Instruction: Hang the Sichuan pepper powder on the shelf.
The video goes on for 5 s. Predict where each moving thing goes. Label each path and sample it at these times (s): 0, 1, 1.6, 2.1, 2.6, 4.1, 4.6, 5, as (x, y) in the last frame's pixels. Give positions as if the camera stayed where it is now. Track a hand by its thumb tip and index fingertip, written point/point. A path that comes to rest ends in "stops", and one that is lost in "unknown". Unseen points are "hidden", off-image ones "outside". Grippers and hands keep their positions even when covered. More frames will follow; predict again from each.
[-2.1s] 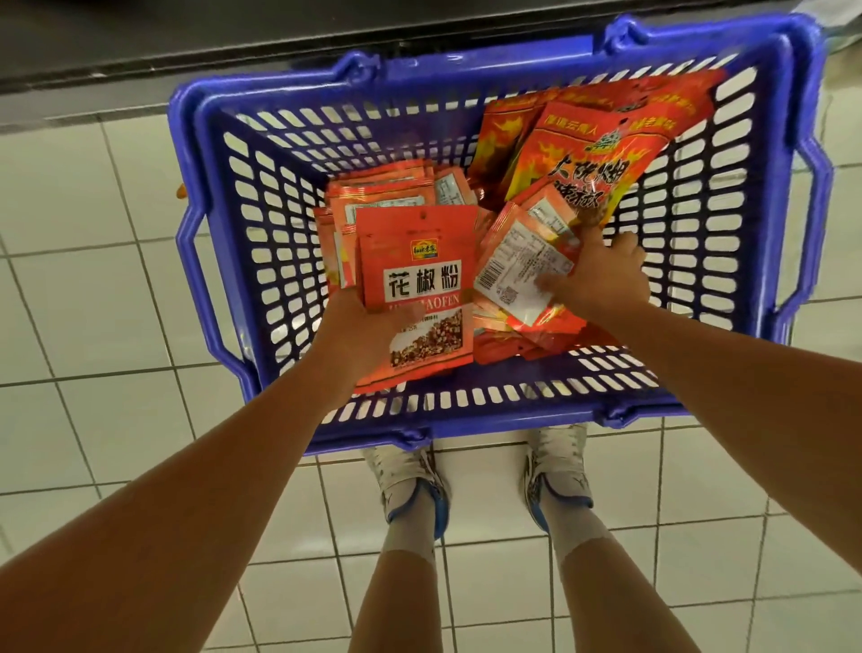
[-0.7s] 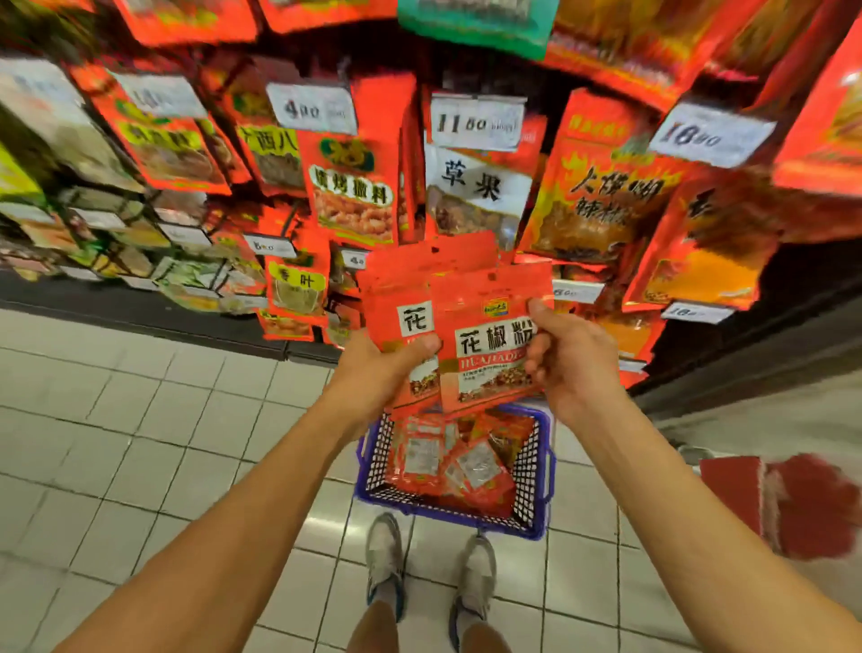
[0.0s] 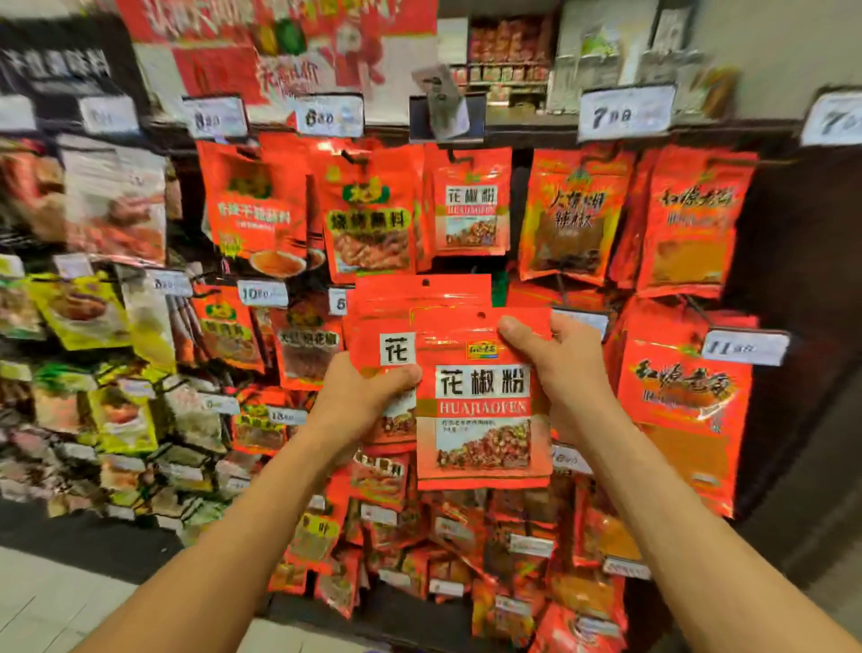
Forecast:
red Sichuan pepper powder packet: (482, 400) (470, 229) (469, 232) (483, 221) (490, 211) hidden hidden hidden
red Sichuan pepper powder packet: (391, 364) (381, 247) (389, 242) (397, 240) (402, 237) (454, 226) (449, 214) (467, 224)
red Sichuan pepper powder packet: hidden hidden hidden hidden hidden (351, 246) (350, 246) (374, 246)
left hand: (422, 376)/(419, 355) (373, 247)/(375, 241) (380, 239)/(381, 231) (387, 233)/(391, 225) (394, 229)/(397, 221) (342, 216)/(353, 239) (336, 217)/(349, 240) (364, 214)/(373, 235)
right hand: (496, 324)/(497, 328) (468, 152)/(473, 176) (464, 158)/(472, 184) (474, 158)/(481, 180) (495, 157)/(510, 160) (470, 146)/(488, 185) (468, 141)/(482, 182) (467, 152)/(485, 191)

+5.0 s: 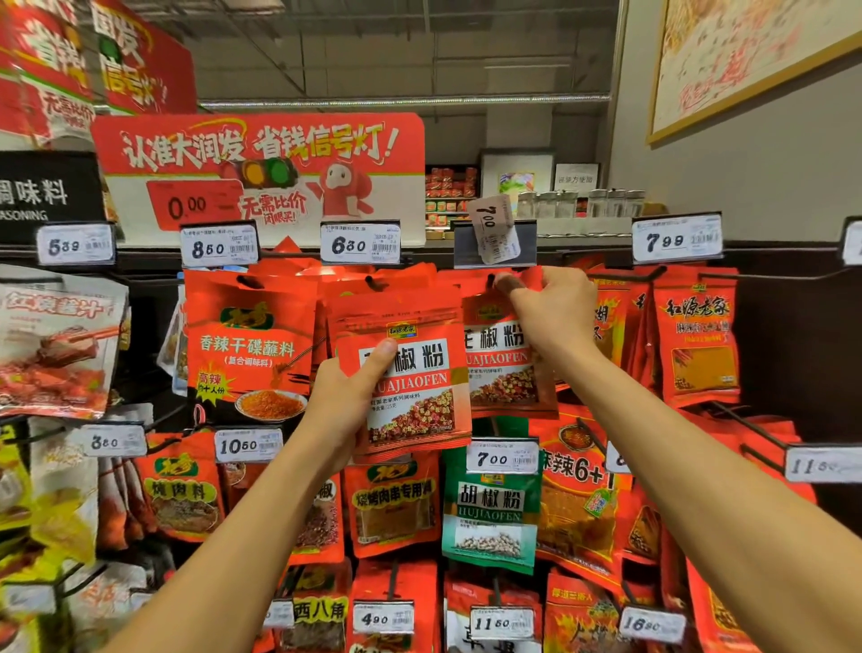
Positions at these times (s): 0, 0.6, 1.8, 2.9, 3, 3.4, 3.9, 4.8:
red Sichuan pepper powder packet: (505, 345) (491, 330) hidden hidden hidden hidden hidden hidden
red Sichuan pepper powder packet: (407, 377) (410, 371) (494, 352) (486, 347) (484, 337) (480, 324) (484, 324) (532, 347)
left hand: (397, 342)/(401, 364) (400, 337)/(402, 357) (464, 284)/(465, 302) (459, 287)/(460, 311) (459, 285)/(455, 309) (453, 290)/(440, 292) (459, 292)/(445, 302) outside
right hand: (499, 272)/(523, 310) (482, 268)/(504, 280) (515, 276)/(515, 306) (505, 292)/(511, 318) (506, 300)/(505, 316) (493, 289)/(503, 304) (505, 300)/(513, 318) outside

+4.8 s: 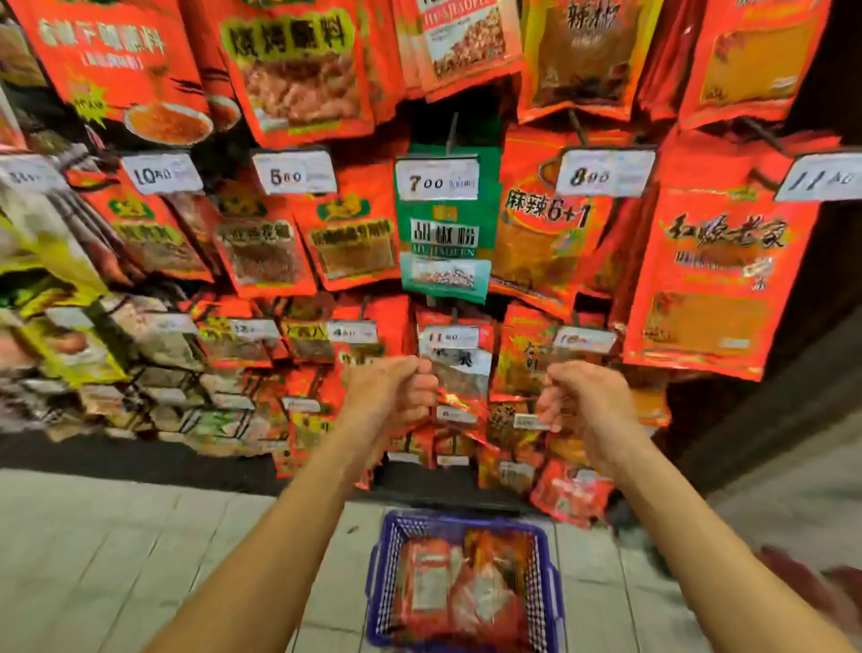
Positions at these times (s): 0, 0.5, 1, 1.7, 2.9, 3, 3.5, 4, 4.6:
red Sichuan pepper powder packet: hidden hidden hidden hidden (492, 493) (513, 467) (560, 288) (507, 41) (442, 20)
red Sichuan pepper powder packet: hidden hidden hidden hidden (494, 568) (500, 550) (435, 336) (265, 100) (305, 85)
left hand: (418, 365)/(431, 371) (426, 549)/(429, 552) (406, 610)/(410, 615) (423, 602)/(423, 593) (480, 495)/(484, 483) (481, 462)/(486, 454) (445, 274)/(449, 268) (191, 5)/(229, 32) (263, 0)/(284, 33)
right hand: (550, 372)/(545, 385) (506, 564)/(505, 568) (473, 619)/(472, 625) (458, 609)/(461, 591) (499, 467)/(510, 460) (521, 439)/(531, 426) (611, 190)/(606, 195) outside outside

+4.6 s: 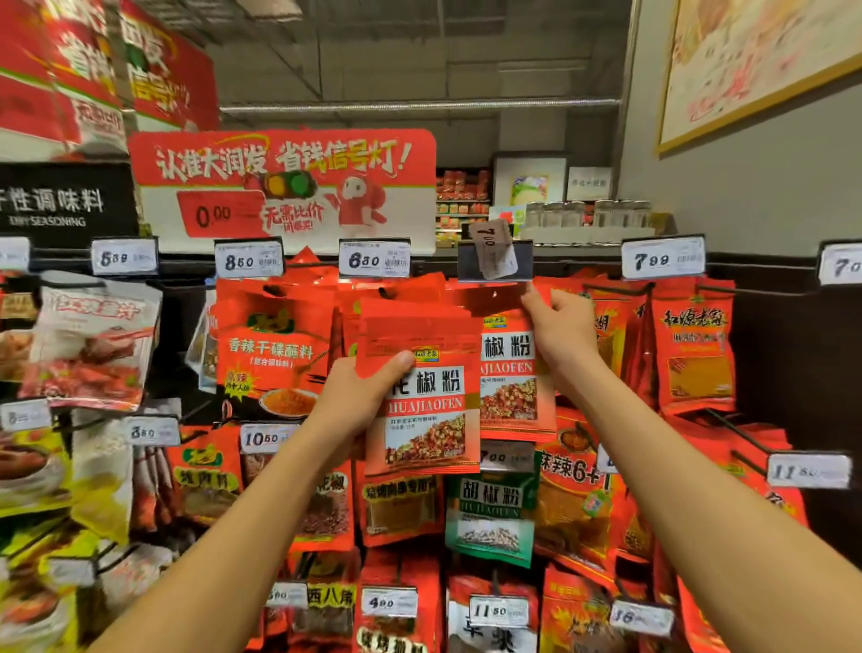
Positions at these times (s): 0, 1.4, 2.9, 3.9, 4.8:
red Sichuan pepper powder packet: (512, 364) (499, 339) hidden hidden hidden
red Sichuan pepper powder packet: (423, 397) (426, 390) (490, 360) (486, 346) (490, 331)
red Sichuan pepper powder packet: hidden hidden (390, 372) (377, 371) (410, 376)
left hand: (410, 354)/(412, 366) (412, 346)/(413, 359) (382, 340)/(392, 358) (364, 335)/(360, 348) (400, 342)/(408, 364)
right hand: (521, 284)/(520, 318) (489, 280)/(499, 301) (505, 291)/(511, 297) (492, 290)/(492, 282) (496, 289)/(517, 295)

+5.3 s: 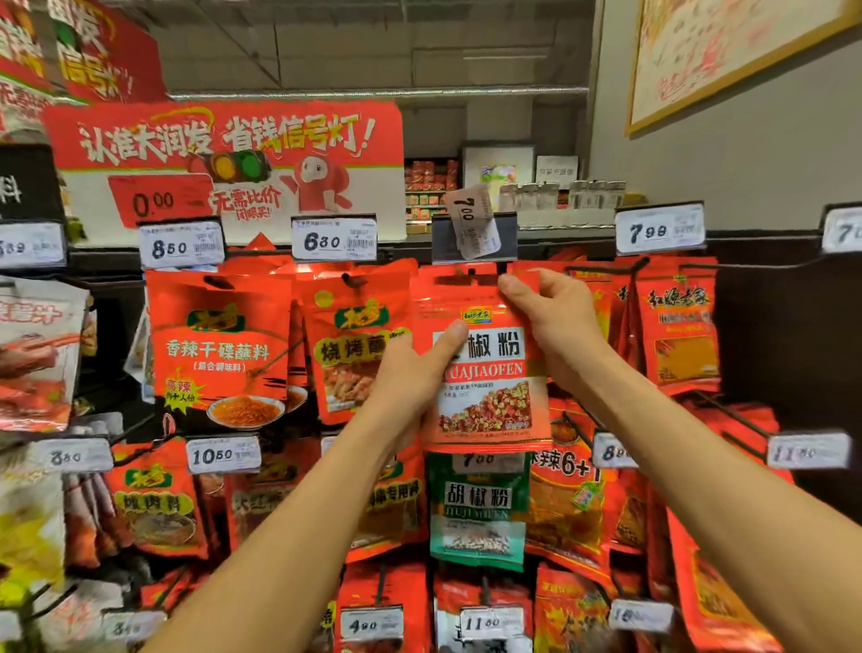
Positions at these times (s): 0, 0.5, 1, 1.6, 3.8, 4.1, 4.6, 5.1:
red Sichuan pepper powder packet: (482, 366) (476, 351) (473, 336) (463, 321) hidden hidden hidden hidden
left hand: (466, 328)/(469, 337) (442, 272)/(445, 291) (433, 286)/(431, 312) (434, 288)/(419, 296) outside outside outside outside
right hand: (497, 276)/(494, 289) (489, 266)/(497, 294) (488, 272)/(492, 299) (479, 283)/(491, 302) outside outside outside outside

